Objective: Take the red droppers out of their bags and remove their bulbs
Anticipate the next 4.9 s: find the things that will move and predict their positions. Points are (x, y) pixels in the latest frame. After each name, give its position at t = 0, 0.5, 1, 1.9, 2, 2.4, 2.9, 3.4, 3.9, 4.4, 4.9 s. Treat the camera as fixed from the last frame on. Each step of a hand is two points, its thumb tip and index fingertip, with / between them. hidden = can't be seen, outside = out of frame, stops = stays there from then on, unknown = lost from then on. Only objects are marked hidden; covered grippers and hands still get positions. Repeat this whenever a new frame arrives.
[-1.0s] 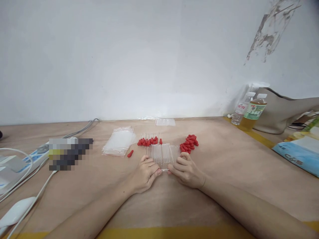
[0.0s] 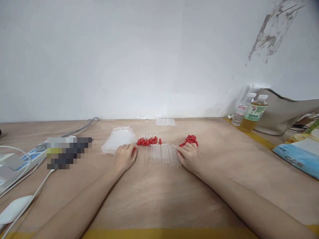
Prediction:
red rubber bulb: hidden hidden hidden (159, 157) (159, 158) (161, 161) (161, 164) (143, 153) (128, 143) hidden hidden
clear dropper tube: hidden hidden hidden (167, 157) (168, 159) (166, 161) (166, 165) (166, 167) (176, 147) hidden hidden
left hand: (135, 150)/(134, 150) (143, 147)/(142, 143) (150, 140)/(148, 141) (153, 159)/(155, 159) (156, 162)/(159, 156) (161, 162)/(162, 160) (161, 165)/(157, 171) (157, 166)/(154, 172) (128, 144)/(129, 144) (139, 145)/(138, 142) (143, 140)/(141, 141)
right hand: (178, 150)/(177, 151) (169, 160)/(171, 156) (169, 162)/(170, 155) (171, 159)/(168, 153) (171, 160)/(169, 157) (169, 163)/(168, 162) (170, 165)/(170, 164) (175, 165)/(171, 163) (182, 150)/(179, 151) (173, 159)/(174, 154) (175, 169)/(173, 154)

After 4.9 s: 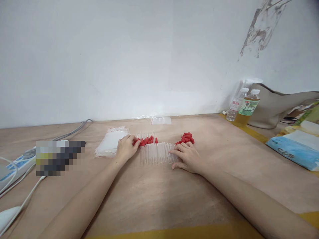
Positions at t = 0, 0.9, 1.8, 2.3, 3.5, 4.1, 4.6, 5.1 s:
red rubber bulb: (136, 141) (156, 157) (158, 169) hidden hidden hidden hidden hidden
clear dropper tube: hidden (165, 157) (162, 169) (163, 165) hidden hidden hidden hidden
red rubber bulb: hidden hidden hidden hidden hidden (137, 141) (149, 154) (157, 159)
clear dropper tube: hidden hidden hidden hidden hidden hidden (160, 153) (161, 159)
left hand: (139, 141)/(137, 141) (151, 161)/(153, 159) (158, 168)/(154, 174) (150, 166)/(146, 173) (137, 146)/(135, 145) (135, 139)/(135, 136) (146, 158)/(148, 153) (156, 163)/(158, 159)
right hand: (172, 169)/(170, 153) (169, 162)/(165, 152) (166, 170)/(164, 169) (173, 167)/(165, 166) (166, 161)/(168, 153) (168, 159)/(169, 152) (168, 158)/(164, 149) (165, 160)/(164, 160)

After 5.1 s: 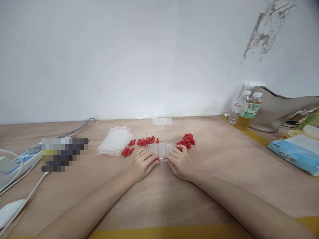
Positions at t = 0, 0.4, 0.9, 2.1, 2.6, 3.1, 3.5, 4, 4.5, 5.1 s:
red rubber bulb: (158, 159) (157, 164) hidden (123, 143) hidden hidden hidden hidden hidden hidden
clear dropper tube: (162, 159) (162, 165) (161, 167) (173, 148) hidden hidden hidden hidden hidden hidden
red rubber bulb: hidden hidden hidden hidden hidden hidden (139, 142) (143, 147) (157, 160) (161, 164)
clear dropper tube: hidden hidden hidden hidden hidden hidden hidden (150, 140) (166, 159) (164, 164)
left hand: (157, 162)/(159, 158) (158, 164)/(154, 169) (157, 165)/(153, 172) (127, 144)/(126, 144) (123, 143)/(122, 144) (133, 142)/(132, 143) (140, 144)/(138, 144) (143, 149)/(143, 147) (154, 163)/(157, 157) (159, 163)/(157, 166)
right hand: (166, 160)/(164, 160) (164, 165)/(165, 165) (170, 166)/(164, 166) (177, 151)/(176, 152) (176, 152)/(175, 153) (171, 156)/(173, 155) (171, 156)/(174, 155) (173, 153)/(173, 142) (169, 160)/(165, 157) (166, 163)/(165, 163)

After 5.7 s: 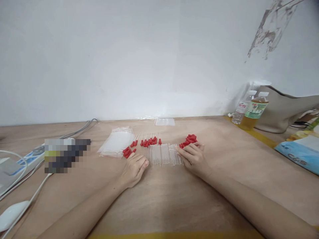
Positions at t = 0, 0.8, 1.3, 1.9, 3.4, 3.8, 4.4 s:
red rubber bulb: (144, 157) (124, 148) hidden hidden hidden hidden hidden
red rubber bulb: (132, 145) (132, 145) (132, 145) (133, 144) (161, 162) (161, 165) hidden
clear dropper tube: hidden hidden hidden hidden (166, 163) (166, 165) (173, 151)
left hand: (148, 161)/(146, 168) (130, 147)/(126, 148) (126, 142)/(124, 143) (134, 142)/(129, 145) (163, 165)/(160, 165) (162, 165)/(157, 170) (144, 157)/(145, 162)
right hand: (182, 153)/(176, 150) (177, 153)/(177, 154) (172, 160)/(174, 155) (176, 154)/(176, 152) (170, 165)/(170, 167) (171, 167)/(170, 165) (180, 156)/(177, 154)

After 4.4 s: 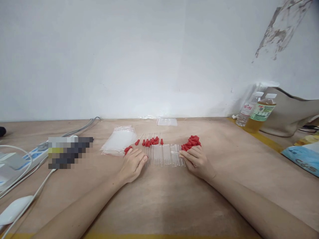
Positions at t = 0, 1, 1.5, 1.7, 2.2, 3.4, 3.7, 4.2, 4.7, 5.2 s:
red rubber bulb: (137, 142) (137, 142) (138, 142) (138, 141) (150, 149) (163, 164) (162, 165) (128, 137) hidden hidden
clear dropper tube: (141, 135) (141, 135) (142, 136) (142, 136) (160, 147) (168, 164) (168, 166) (175, 152) (181, 148) hidden
left hand: (146, 156)/(147, 161) (138, 148)/(136, 148) (137, 140)/(134, 141) (138, 142)/(135, 142) (151, 151)/(149, 150) (163, 164)/(160, 167) (162, 165)/(159, 170) (128, 139)/(131, 138) (126, 142)/(126, 145) (131, 143)/(129, 140)
right hand: (183, 157)/(179, 154) (179, 156)/(179, 154) (180, 155)/(180, 155) (180, 155)/(180, 156) (179, 157)/(178, 145) (172, 166)/(171, 165) (173, 166)/(172, 165) (181, 155)/(179, 154) (187, 150)/(184, 150) (181, 154)/(181, 154)

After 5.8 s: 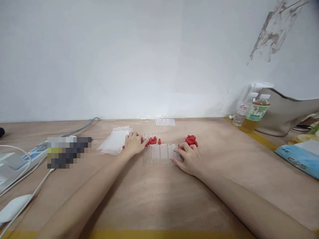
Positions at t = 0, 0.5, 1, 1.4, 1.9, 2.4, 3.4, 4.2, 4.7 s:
red rubber bulb: (142, 140) (147, 148) (158, 161) (162, 161) (161, 165) (145, 155) (120, 140) hidden hidden
clear dropper tube: hidden (155, 143) (167, 161) (166, 162) (165, 165) (169, 157) (178, 151) hidden hidden
left hand: (148, 139)/(143, 143) (148, 150)/(145, 150) (157, 161)/(155, 161) (162, 163)/(163, 160) (161, 164)/(158, 166) (150, 159)/(149, 163) (123, 140)/(125, 142) (155, 138)/(149, 140) (145, 139)/(143, 142)
right hand: (173, 158)/(174, 151) (175, 154)/(175, 145) (168, 164)/(166, 157) (167, 164)/(164, 158) (168, 164)/(169, 164) (177, 157)/(172, 156) (181, 151)/(180, 153) (170, 160)/(172, 154) (174, 155)/(174, 150)

